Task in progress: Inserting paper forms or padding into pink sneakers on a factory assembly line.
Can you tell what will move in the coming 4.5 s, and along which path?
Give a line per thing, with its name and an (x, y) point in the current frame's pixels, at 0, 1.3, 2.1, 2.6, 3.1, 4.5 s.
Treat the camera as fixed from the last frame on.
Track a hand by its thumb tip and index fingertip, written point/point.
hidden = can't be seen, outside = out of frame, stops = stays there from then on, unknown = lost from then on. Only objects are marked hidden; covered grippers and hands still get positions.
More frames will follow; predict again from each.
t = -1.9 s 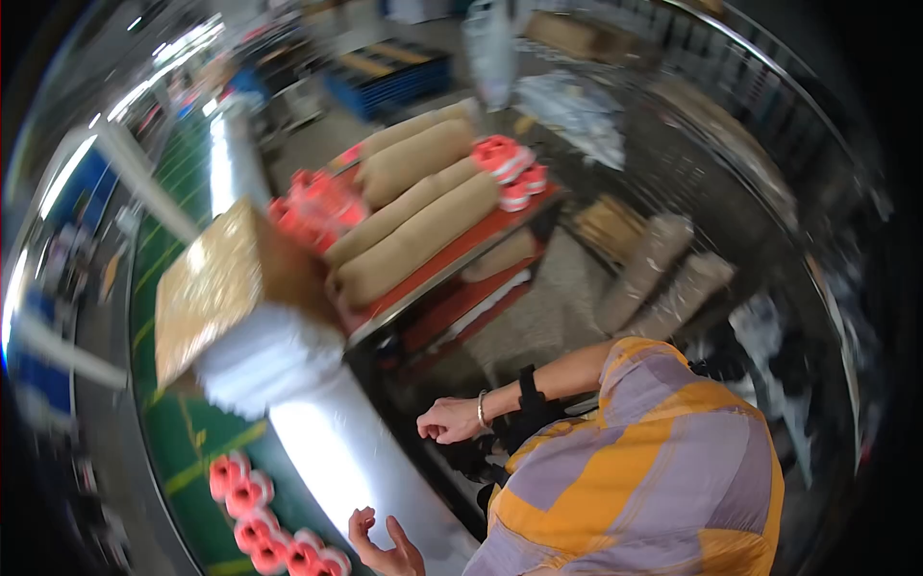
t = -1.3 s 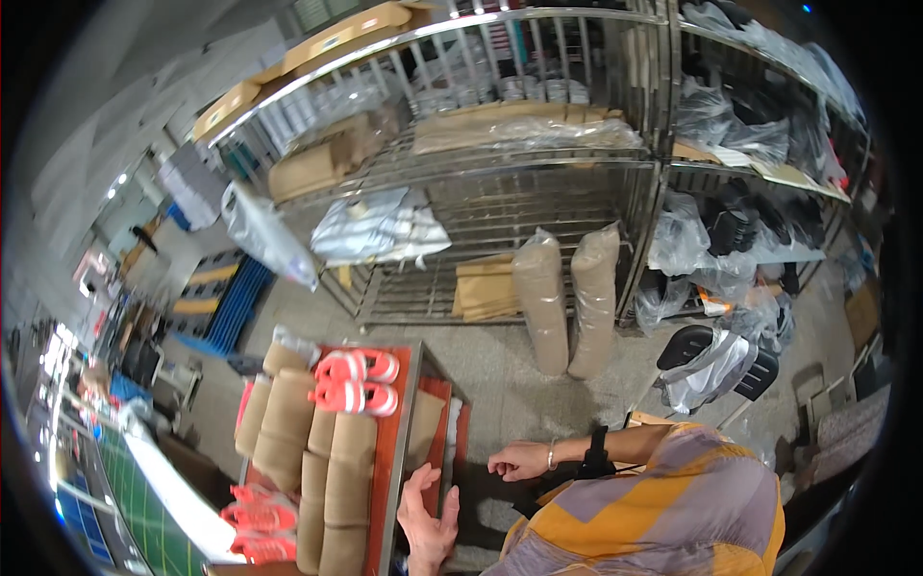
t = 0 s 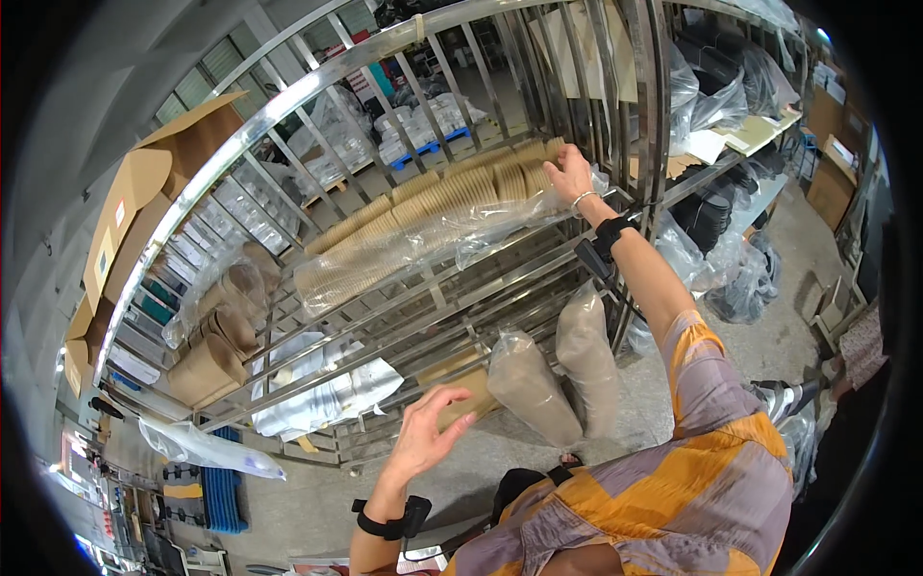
small bunch of brown paper forms: hidden (560, 184) (521, 185) (531, 195) (534, 193) (547, 192)
left hand: (473, 418)/(466, 396) (509, 222)/(500, 178) (518, 200)/(504, 158) (522, 208)/(510, 175) (514, 210)/(502, 177) (541, 207)/(539, 183)
right hand: (540, 167)/(554, 150) (580, 199)/(580, 183) (524, 214)/(532, 195) (561, 218)/(556, 211) (562, 205)/(570, 205) (559, 170)/(565, 170)

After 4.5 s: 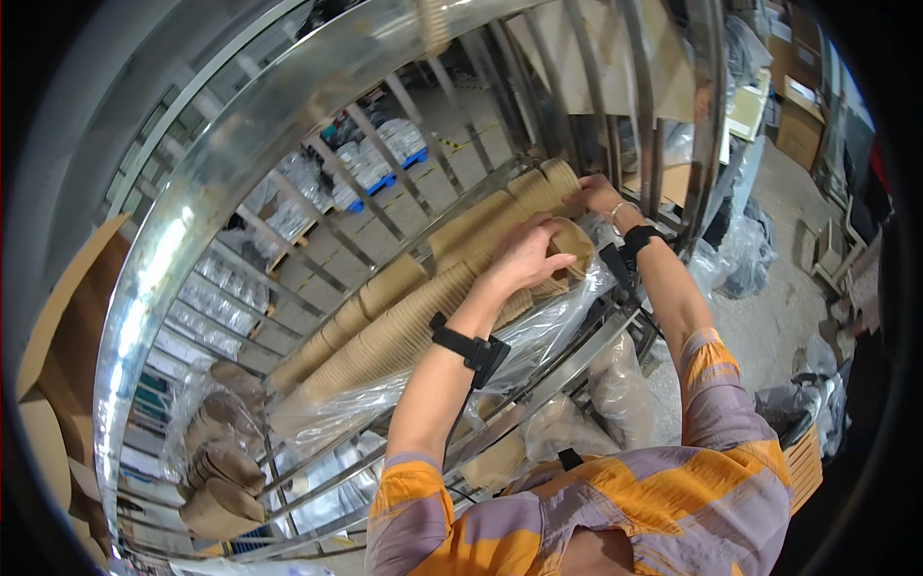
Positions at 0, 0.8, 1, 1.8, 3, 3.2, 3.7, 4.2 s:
long stack of brown paper forms: (498, 213) (500, 232) (505, 230) (508, 238) (435, 277) (442, 276) (457, 275) (460, 260)
long stack of brown paper forms: (498, 281) (488, 312) stops
small bunch of brown paper forms: (571, 245) (572, 294) stops
left hand: (565, 264)/(552, 229) (500, 228)/(486, 204) (544, 225)/(541, 189) (542, 242)/(542, 196) (249, 405)/(259, 406) (246, 412)/(256, 409) (241, 409)/(248, 406) (233, 396)/(241, 398)
right hand: (559, 199)/(564, 196) (572, 246)/(557, 238) (574, 251)/(559, 239) (596, 233)/(594, 223) (595, 257)/(581, 245) (586, 255)/(572, 245) (614, 232)/(615, 230) (560, 205)/(554, 203)

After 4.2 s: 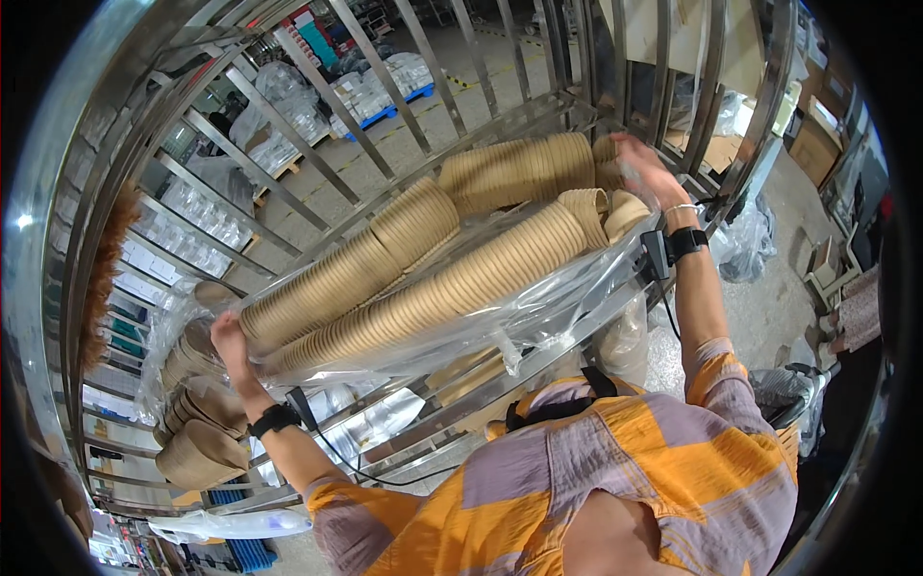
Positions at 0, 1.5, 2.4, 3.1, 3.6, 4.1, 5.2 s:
long stack of brown paper forms: (522, 171) (536, 175) (554, 174) (569, 164) (571, 159) (553, 165) (843, 319)
long stack of brown paper forms: (534, 245) (534, 245) (525, 236) (534, 232) (549, 220) (540, 229) (781, 354)
left hand: (224, 316)/(232, 318) (480, 220)/(472, 171) (468, 287)/(473, 175) (488, 289)/(483, 177) (514, 248)/(494, 152) (482, 180)/(449, 186) (786, 254)/(797, 188)
right hand: (618, 142)/(606, 142) (613, 202)/(594, 177) (643, 211)/(641, 186) (613, 190)/(648, 148) (631, 210)/(643, 162) (626, 217)/(625, 185) (792, 388)/(814, 385)

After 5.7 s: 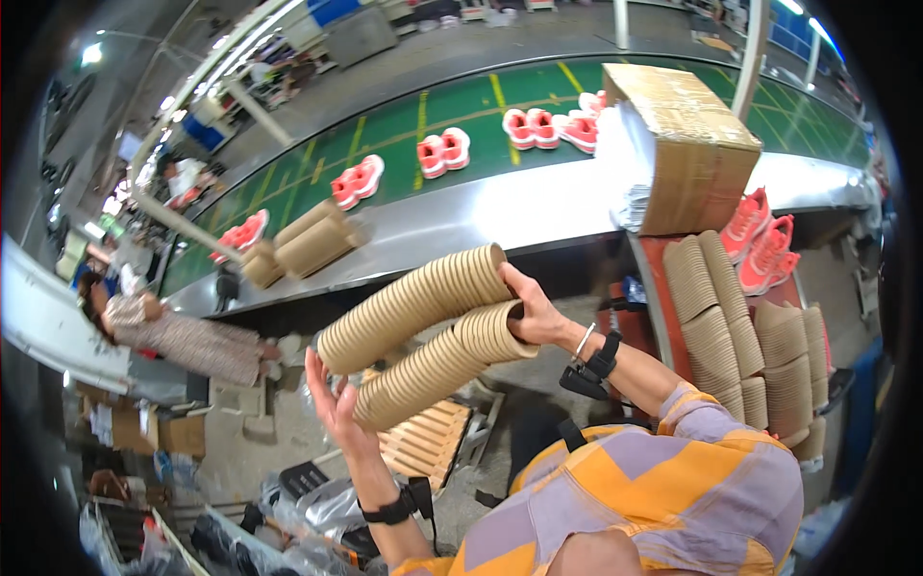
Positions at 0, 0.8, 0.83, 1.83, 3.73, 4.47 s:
long stack of brown paper forms: (411, 302) (451, 205) (450, 205) (407, 208) stops
long stack of brown paper forms: (440, 363) (443, 195) (442, 194) (413, 206) stops
pair of pink sneakers: hidden (611, 104) (611, 104) (611, 104) (543, 123) (520, 119)
pair of pink sneakers: hidden hidden hidden hidden (646, 91) (637, 113)
pair of pink sneakers: (580, 131) (580, 131) (580, 131) (581, 111) (482, 120) (482, 120)
left hand: (351, 391)/(311, 351) (405, 211)/(395, 202) (405, 212)/(395, 203) (593, 132)/(600, 126) (550, 133)/(551, 131) (524, 143)/(539, 131)
right hand: (497, 315)/(498, 291) (502, 218)/(499, 206) (502, 218)/(500, 205) (590, 37)/(592, 33) (669, 75)/(674, 69) (644, 108)/(650, 96)

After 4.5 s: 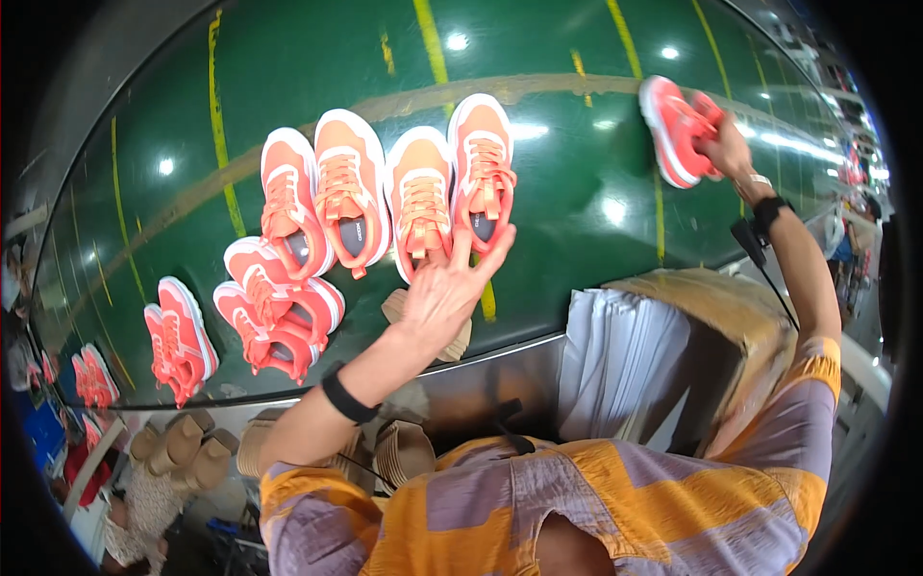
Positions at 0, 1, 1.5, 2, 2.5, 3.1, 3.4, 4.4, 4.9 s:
long stack of brown paper forms: (274, 439) (274, 439) (274, 439) (274, 439) (274, 439) (274, 439) (271, 452) (242, 456) (243, 474)
long stack of brown paper forms: (404, 454) (404, 454) (404, 454) (309, 468) (296, 478) stops
few nested brown paper forms: (425, 325) (425, 325) (425, 325) (425, 325) (425, 325) (463, 245) (355, 427) (295, 450) hidden
pair of pink sneakers: (451, 184) (460, 430) (411, 450) stops
pair of pink sneakers: (684, 131) (554, 487) (511, 461) (503, 468) stops
left hand: (463, 274)/(500, 229) (475, 451)/(477, 440) (343, 505)/(332, 498) (315, 475)/(291, 470) (305, 491)/(276, 483) (320, 481)/(296, 463) (327, 470)/(314, 430) (314, 465)/(296, 433) (295, 475)/(274, 444)
right hand: (705, 142)/(723, 119) (573, 509)/(617, 497) (515, 466)/(512, 463) (393, 471)/(379, 458) (340, 480)/(329, 446) (471, 278)/(489, 228) (377, 469)/(342, 389) (318, 470)/(312, 452) (306, 478)/(311, 474)

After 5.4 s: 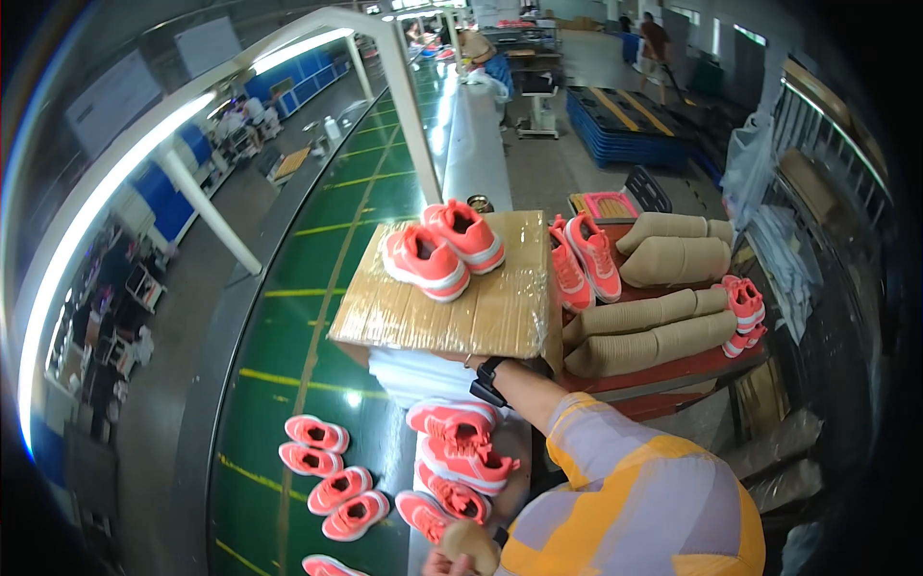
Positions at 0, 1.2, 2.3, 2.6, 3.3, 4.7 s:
white tissue paper sheet: hidden (345, 438) (364, 454) (368, 480) hidden hidden
pink sneaker: (355, 516) (355, 516) (350, 492) (350, 494) (338, 497) (310, 561)
pair of pink sneakers: (313, 446) (313, 446) (313, 446) (313, 446) (313, 446) (336, 444)
left hand: (460, 545)/(449, 539) (510, 468)/(494, 437) (366, 479)/(352, 481) (359, 483)/(354, 485) (345, 488)/(343, 490) outside
right hand: (435, 329)/(436, 323) (337, 423)/(332, 401) (381, 458)/(359, 438) (372, 477)/(351, 463) (353, 478)/(339, 476) (358, 460)/(347, 452)

